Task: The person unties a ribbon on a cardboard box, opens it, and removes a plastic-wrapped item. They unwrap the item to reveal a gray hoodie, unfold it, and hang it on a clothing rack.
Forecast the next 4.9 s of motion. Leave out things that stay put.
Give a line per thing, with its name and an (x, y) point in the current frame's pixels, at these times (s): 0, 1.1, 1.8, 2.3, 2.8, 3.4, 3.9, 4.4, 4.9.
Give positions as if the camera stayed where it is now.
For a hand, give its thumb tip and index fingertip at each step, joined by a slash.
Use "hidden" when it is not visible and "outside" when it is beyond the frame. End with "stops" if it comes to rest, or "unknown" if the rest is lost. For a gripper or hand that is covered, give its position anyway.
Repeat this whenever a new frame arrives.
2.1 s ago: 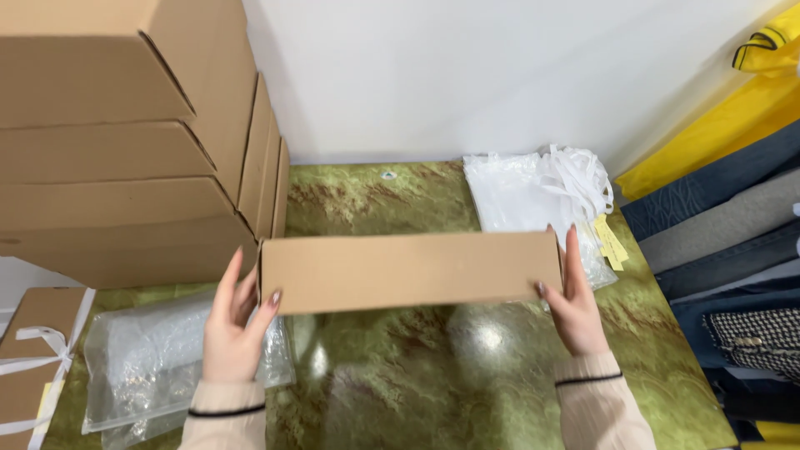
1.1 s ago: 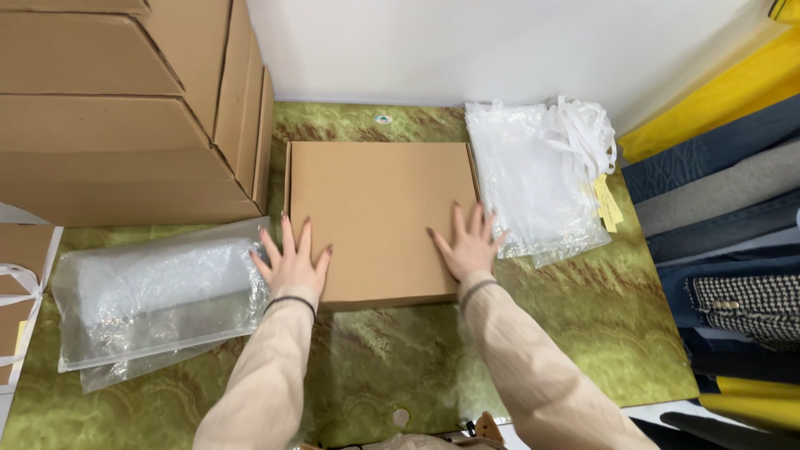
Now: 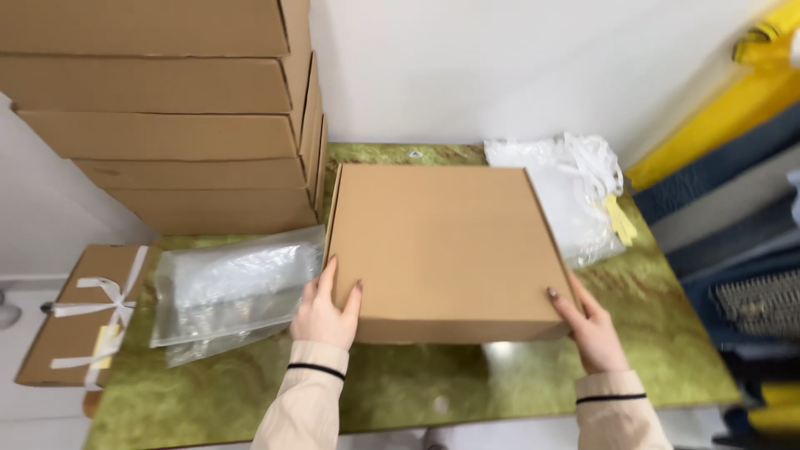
brown cardboard box: (444, 250) outside outside outside outside hidden hidden hidden hidden
clear plastic zip bag: (238, 292) (238, 292) (238, 292) (238, 292) (238, 292) (247, 288) (339, 302) (424, 295) (425, 285)
gray shirt: (240, 275) (240, 275) (240, 275) (240, 275) (240, 275) (253, 275) (339, 290) (411, 288) (430, 286)
left hand: (357, 286)/(333, 260) outside outside outside unknown
right hand: (554, 296)/(563, 272) outside/(309, 387) outside outside outside (315, 285)/(337, 287) (412, 288)/(416, 291) (489, 263)/(492, 269) (509, 258)/(490, 271)

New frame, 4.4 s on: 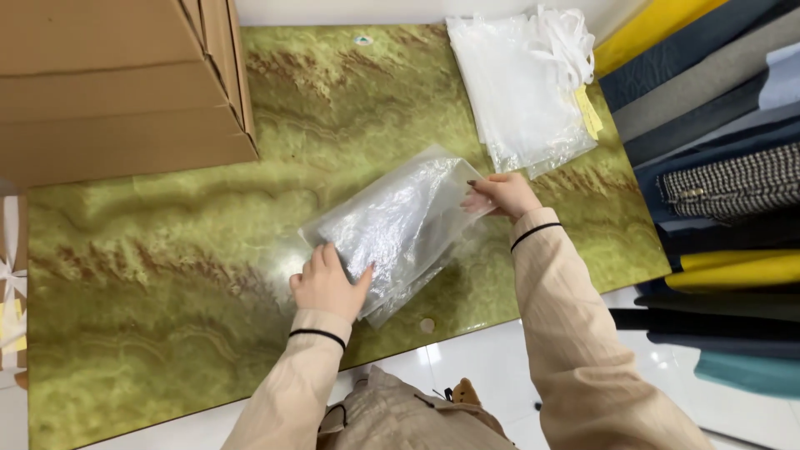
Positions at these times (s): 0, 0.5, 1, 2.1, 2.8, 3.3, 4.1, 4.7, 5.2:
clear plastic zip bag: (398, 231) (396, 220) (374, 202) (383, 226) (379, 222) (379, 221) (385, 220) (376, 214) (386, 220)
gray shirt: (381, 225) (406, 220) (391, 219) (425, 198) (425, 203) (425, 203) (425, 203) (425, 203) (439, 196)
left hand: (371, 269)/(336, 251) (351, 226)/(347, 234) (281, 209)/(278, 212) (313, 302)/(314, 309) (328, 302)/(325, 309) (327, 298)/(324, 310) (312, 304)/(310, 311) (371, 243)/(383, 231) (445, 219)/(472, 212)
right hand: (465, 183)/(467, 189) (491, 178)/(467, 192) (452, 232)/(451, 235) (387, 229)/(400, 207) (313, 284)/(319, 287) (319, 279)/(321, 282) (326, 274)/(333, 274) (332, 282)/(340, 289) (496, 223)/(510, 214)

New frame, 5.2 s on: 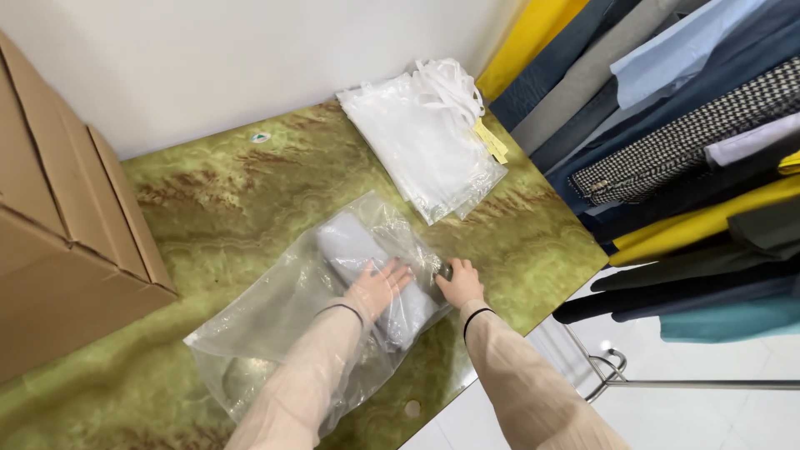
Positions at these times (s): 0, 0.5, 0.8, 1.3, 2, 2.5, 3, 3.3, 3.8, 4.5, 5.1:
clear plastic zip bag: (328, 312) (323, 319) (342, 322) (330, 329) (335, 323) (325, 324) (322, 332) (332, 332) (323, 301) (330, 320) (337, 356)
gray shirt: (372, 275) (338, 309) (239, 404) (214, 420) outside outside stops
left hand: (386, 293)/(410, 277) (361, 325)/(366, 316) (253, 417)/(267, 406) (219, 445)/(167, 420) outside (228, 401)/(178, 401) (230, 398)/(228, 412) (257, 443)/outside (226, 432)/(238, 443) (225, 443)/(229, 449) (197, 350)/(171, 358)
right hand: (437, 276)/(448, 262) (439, 272)/(441, 271) (441, 272)/(443, 271) (332, 313)/(341, 285) (294, 329)/(318, 293) (318, 322)/(340, 291) (421, 294)/(440, 276) (446, 306)/(458, 313) (464, 300)/(468, 305) (461, 328)/(467, 328) (467, 271)/(470, 269)

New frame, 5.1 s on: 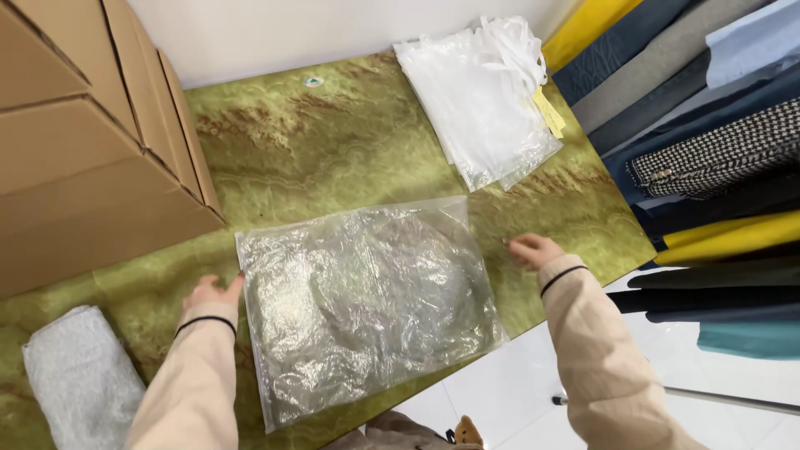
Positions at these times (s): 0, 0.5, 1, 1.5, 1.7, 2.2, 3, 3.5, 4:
clear plastic zip bag: (366, 306) (366, 302) (368, 288) (366, 272) (367, 275) (369, 285) (320, 282) (311, 298) (316, 299)
left hand: (241, 277)/(217, 282) (250, 247)/(241, 253) (243, 241)/(237, 241) (277, 259)/(247, 230) (303, 292)/(282, 261) (295, 316)/(271, 287) (265, 299)/(260, 291) (288, 315)/(256, 281) (294, 346)/(275, 302)
right hand: (506, 244)/(509, 242) (450, 203)/(453, 208) (471, 192)/(470, 198) (467, 207)/(482, 185) (434, 261)/(447, 231) (481, 296)/(492, 297) (293, 331)/(300, 325) (306, 319)/(304, 292) (318, 312)/(323, 276)

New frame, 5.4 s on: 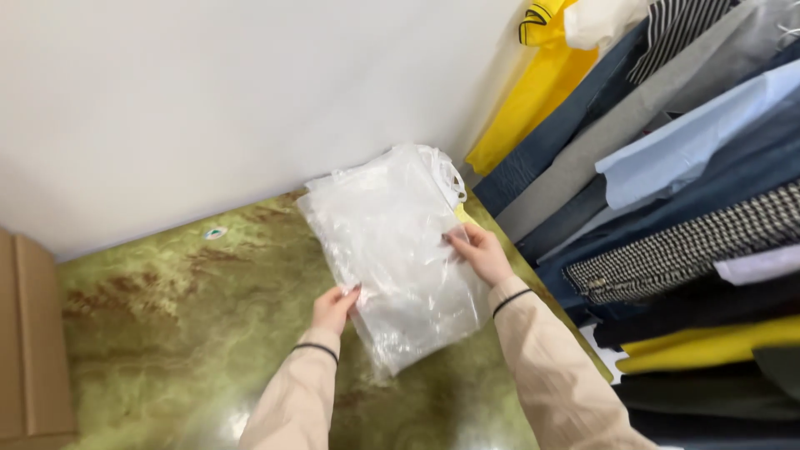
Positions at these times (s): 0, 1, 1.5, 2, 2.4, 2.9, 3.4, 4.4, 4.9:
clear plastic zip bag: (395, 260) (401, 241) (393, 239) stops
left hand: (363, 290)/(356, 292) (341, 324)/(317, 306) outside outside outside outside outside outside outside
right hand: (445, 239)/(443, 236) (370, 296)/(372, 264) outside outside outside outside outside outside/(332, 426) outside/(304, 439)

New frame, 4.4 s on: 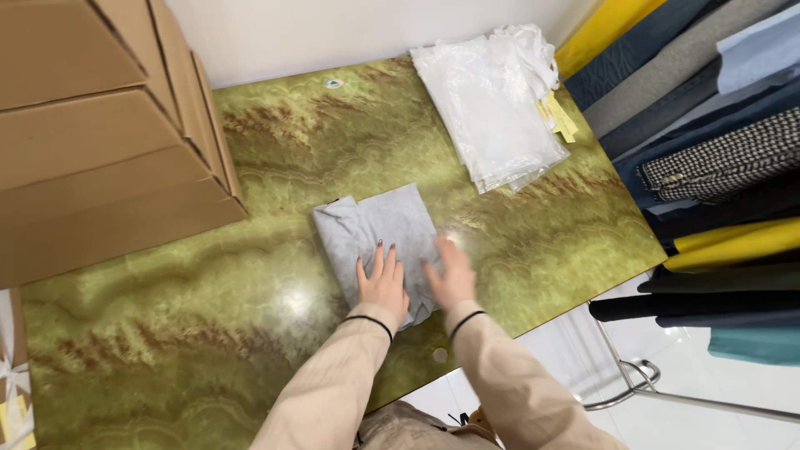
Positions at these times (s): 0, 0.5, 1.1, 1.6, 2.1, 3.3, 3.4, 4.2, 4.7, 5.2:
gray shirt: (379, 256) (349, 274) (331, 282) (365, 277) (361, 280) (358, 294) (356, 292) (350, 294) (326, 294) (349, 271)
left hand: (402, 290)/(396, 267) (261, 314)/(244, 323) (222, 359)/(201, 343) (265, 354)/(247, 332) (228, 376)/(205, 364) (249, 406)/(240, 412) (257, 406)/(249, 411) (270, 375)/(237, 357) (266, 423)/(240, 389) (244, 384)/(210, 363)
right hand: (429, 265)/(438, 243) (411, 280)/(415, 249) (437, 270)/(437, 244) (466, 267)/(466, 242) (382, 272)/(385, 248) (278, 431)/(283, 407) (277, 428)/(285, 406) (316, 345)/(322, 342) (321, 145)/(327, 143) (365, 255)/(378, 217)

